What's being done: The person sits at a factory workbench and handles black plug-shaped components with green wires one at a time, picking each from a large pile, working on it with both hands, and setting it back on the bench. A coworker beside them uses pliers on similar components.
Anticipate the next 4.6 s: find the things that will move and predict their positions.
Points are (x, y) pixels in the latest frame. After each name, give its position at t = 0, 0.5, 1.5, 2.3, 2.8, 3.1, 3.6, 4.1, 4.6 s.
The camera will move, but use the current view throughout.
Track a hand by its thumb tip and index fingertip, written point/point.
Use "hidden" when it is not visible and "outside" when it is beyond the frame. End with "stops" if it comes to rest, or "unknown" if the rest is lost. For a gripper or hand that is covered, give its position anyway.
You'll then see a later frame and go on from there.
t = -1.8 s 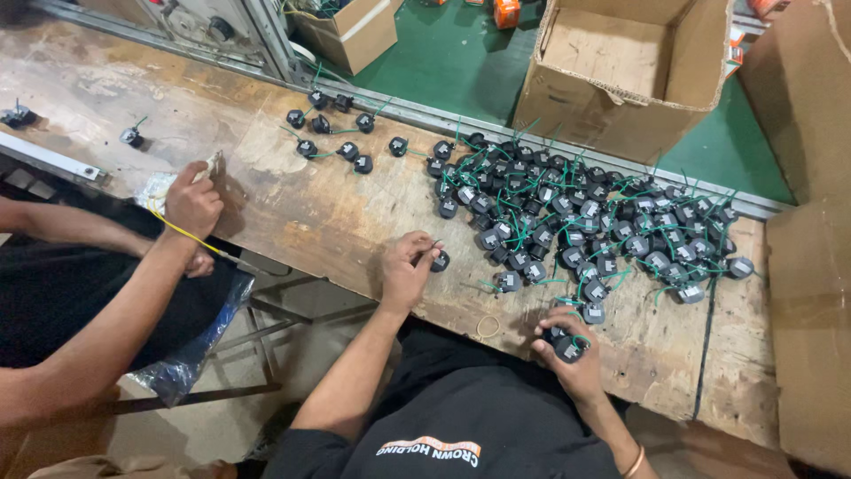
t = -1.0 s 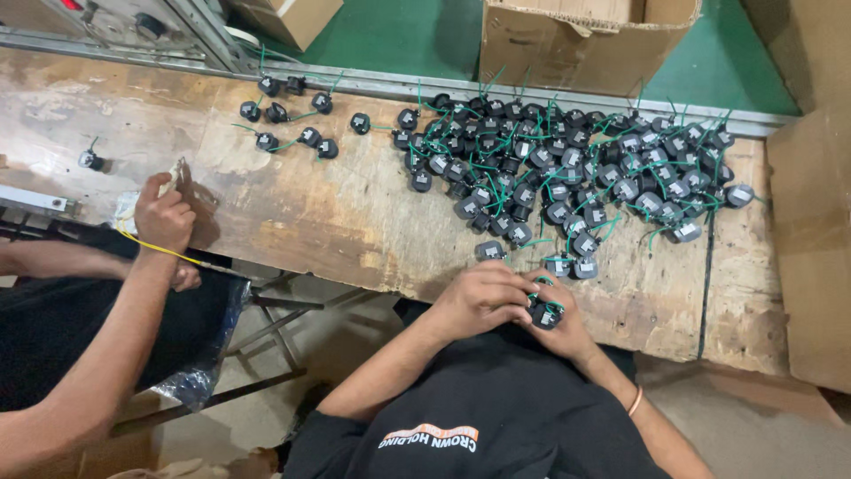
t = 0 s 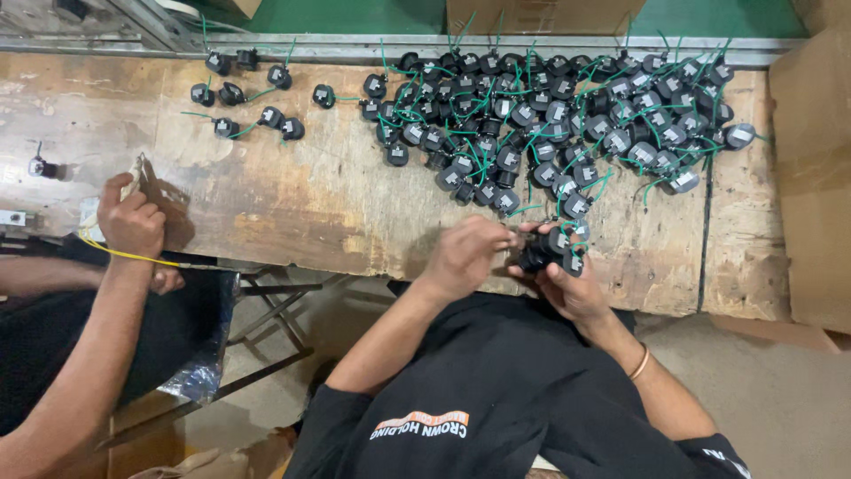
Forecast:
black component with green wire: (531, 258) (521, 262) (538, 272) (549, 273) hidden hidden hidden hidden hidden
bunch of black components with green wires: hidden hidden (463, 193) (463, 193) (456, 204) (453, 210) (528, 269) (515, 269) (519, 278)
left hand: (493, 246)/(503, 236) (513, 270)/(505, 260) (531, 253)/(532, 245) (499, 241)/(487, 227) (483, 224)/(480, 201) (455, 211)/(456, 196) (522, 253)/(526, 247) (527, 271)/(513, 254) (529, 278)/(529, 262)
right hand: (550, 270)/(542, 236) (518, 285)/(529, 250) (552, 280)/(555, 237) (569, 286)/(571, 240) (835, 319)/outside unknown

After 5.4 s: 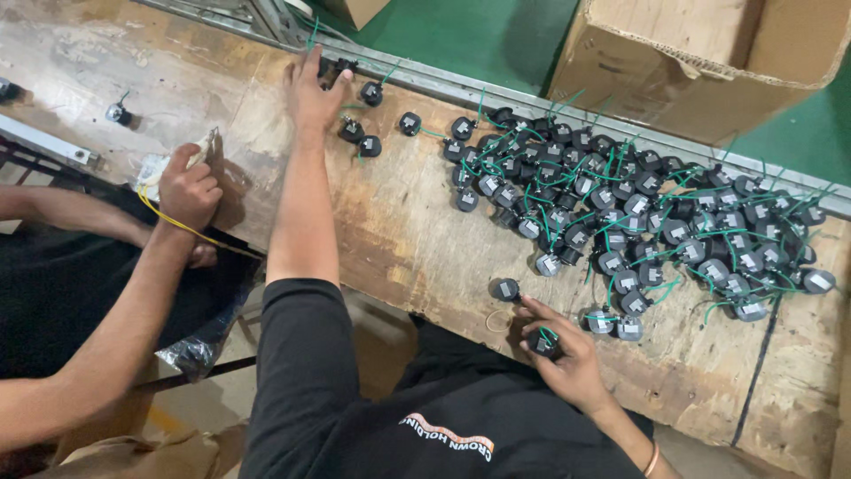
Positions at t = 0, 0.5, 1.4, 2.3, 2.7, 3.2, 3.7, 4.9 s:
bunch of black components with green wires: (544, 342) (540, 338) (552, 344) (537, 358) (550, 344) (555, 348) (570, 359) (558, 359)
black component with green wire: (505, 289) (505, 289) (505, 289) (505, 289) (505, 289) (505, 289) hidden (548, 347)
small cluster of black components with green wires: (354, 106) (492, 144) hidden hidden hidden hidden hidden hidden
black component with green wire: hidden (463, 226) (426, 240) (532, 356) (546, 342) (550, 344) (567, 357) hidden
left hand: (363, 60)/(322, 20) (518, 162)/(511, 125) (418, 224)/(417, 213) (519, 333)/(503, 313) (490, 260)/(490, 251) (549, 339)/(552, 330) (506, 319)/(508, 293) (542, 336)/(538, 324)
right hand: (525, 346)/(528, 332) (522, 340)/(525, 326) (530, 340)/(535, 326) (518, 360)/(524, 338) (528, 347)/(533, 316) (526, 350)/(534, 321) (527, 355)/(551, 348) (527, 349)/(543, 320)

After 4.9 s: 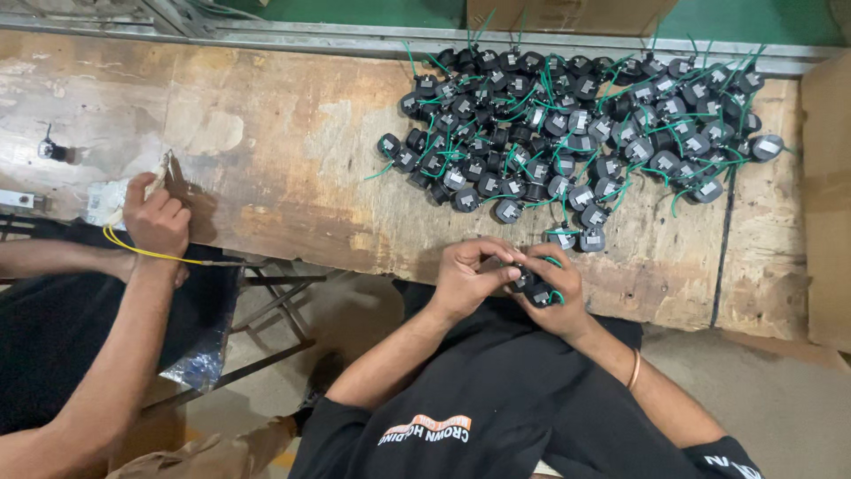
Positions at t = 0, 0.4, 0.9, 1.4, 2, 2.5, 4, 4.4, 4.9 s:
bunch of black components with green wires: (535, 287) (559, 271) (539, 277) (562, 277) (547, 271) (548, 283) (562, 270) (560, 275) (545, 269)
black component with green wire: (524, 279) (550, 265) hidden hidden hidden hidden hidden hidden hidden
black component with green wire: (465, 200) (465, 200) (465, 200) (471, 201) (535, 281) (533, 286) hidden hidden hidden
black component with green wire: (507, 210) (507, 210) (507, 210) (507, 210) (507, 210) (507, 210) (539, 280) (539, 288) (524, 283)
left hand: (518, 271)/(512, 260) (500, 238)/(501, 216) (520, 259)/(511, 257) (476, 204)/(470, 187) (522, 260)/(527, 249) (517, 280)/(503, 259) (522, 294)/(522, 276) (501, 225)/(494, 215) (470, 217)/(470, 204)
right hand: (511, 288)/(519, 257) (529, 277)/(534, 253) (519, 279)/(526, 251) (535, 292)/(537, 265) (546, 285)/(535, 249) (532, 296)/(533, 268) (549, 286)/(563, 250) (551, 293)/(560, 257) (544, 283)/(544, 237)

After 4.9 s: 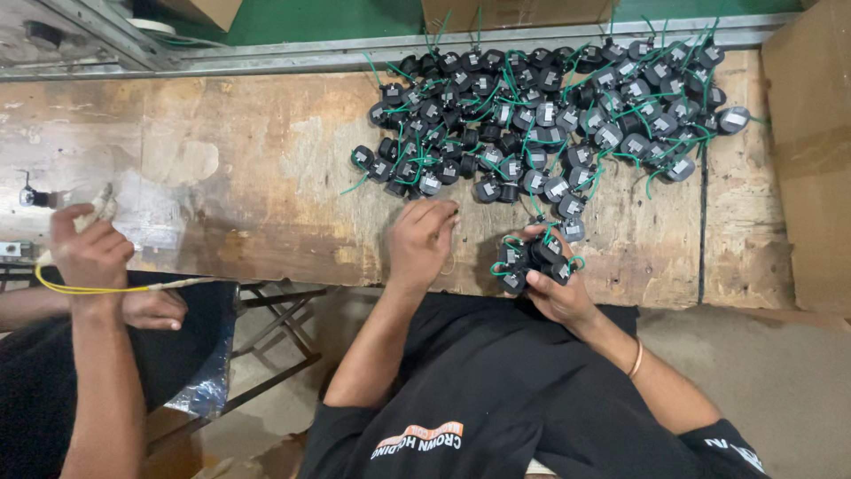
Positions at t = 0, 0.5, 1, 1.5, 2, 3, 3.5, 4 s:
left hand: (454, 218)/(452, 206) (523, 258)/(514, 236) (516, 267)/(497, 265) (508, 280)/(520, 274) (514, 277)/(523, 267) (382, 219)/(365, 205) (423, 217)/(400, 177) (417, 188)/(413, 180)
right hand: (533, 276)/(530, 230) (531, 278)/(519, 222) (530, 283)/(513, 226) (528, 278)/(516, 227) (524, 277)/(519, 232) (546, 270)/(529, 224) outside (805, 281)/outside

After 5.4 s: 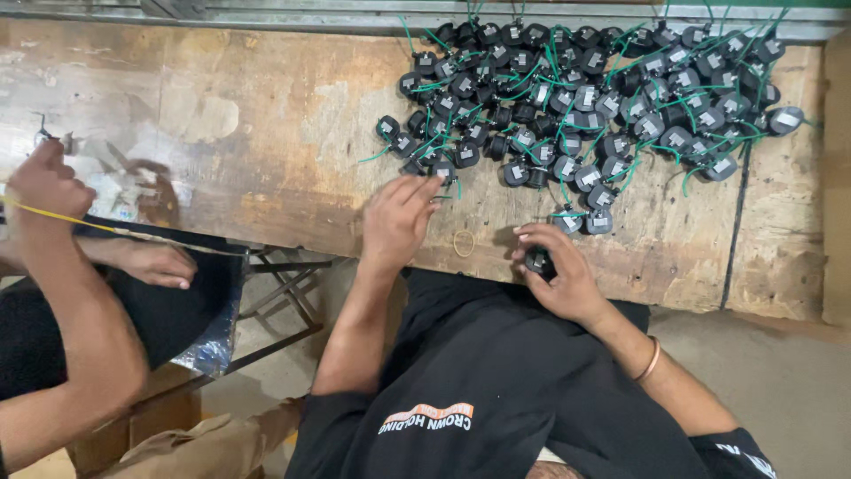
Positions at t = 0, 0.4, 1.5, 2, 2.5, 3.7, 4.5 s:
bunch of black components with green wires: (539, 262) (536, 269) (554, 258) (544, 263) (556, 264) (536, 282) (552, 245)
black component with green wire: (387, 128) (387, 128) (405, 142) (541, 262) (556, 265) hidden hidden
black component with green wire: (412, 168) (412, 168) (412, 168) (412, 168) (412, 168) (521, 276) hidden
black component with green wire: (441, 172) (441, 172) (441, 172) (441, 172) (441, 172) (441, 172) (531, 255)
left hand: (432, 205)/(432, 189) (523, 253)/(537, 244) (392, 129)/(402, 113) (526, 254)/(529, 245) (472, 212)/(462, 208) (517, 273)/(498, 262) (509, 215)/(512, 209)
right hand: (522, 268)/(524, 244) (522, 277)/(523, 240) (531, 265)/(523, 250) (526, 279)/(534, 238) (525, 280)/(543, 259) (516, 289)/(519, 263) (559, 260)/(546, 224)

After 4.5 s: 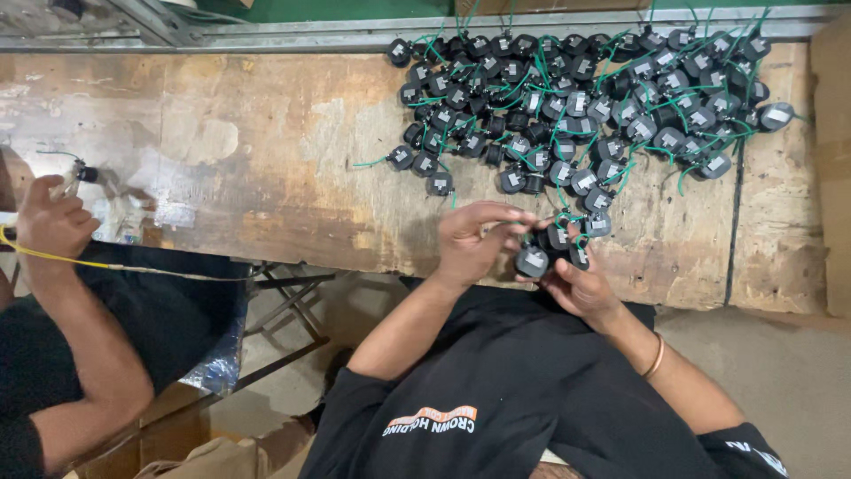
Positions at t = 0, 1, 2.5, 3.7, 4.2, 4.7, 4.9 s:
bunch of black components with green wires: (552, 250) (554, 248) (546, 269) (556, 273) hidden hidden hidden
black component with green wire: (424, 164) (425, 158) (528, 291) (542, 295) hidden hidden hidden
black component with green wire: hidden hidden hidden hidden hidden outside (554, 295)
left hand: (509, 221)/(510, 216) (436, 164)/(430, 133) (464, 229)/(463, 219) (436, 240)/(434, 233) (426, 226)/(422, 214) (471, 239)/(464, 229) (544, 277)/(559, 266)
right hand: (560, 264)/(545, 229) (568, 257)/(550, 226) (544, 290)/(540, 248) (564, 295)/(556, 249) unknown

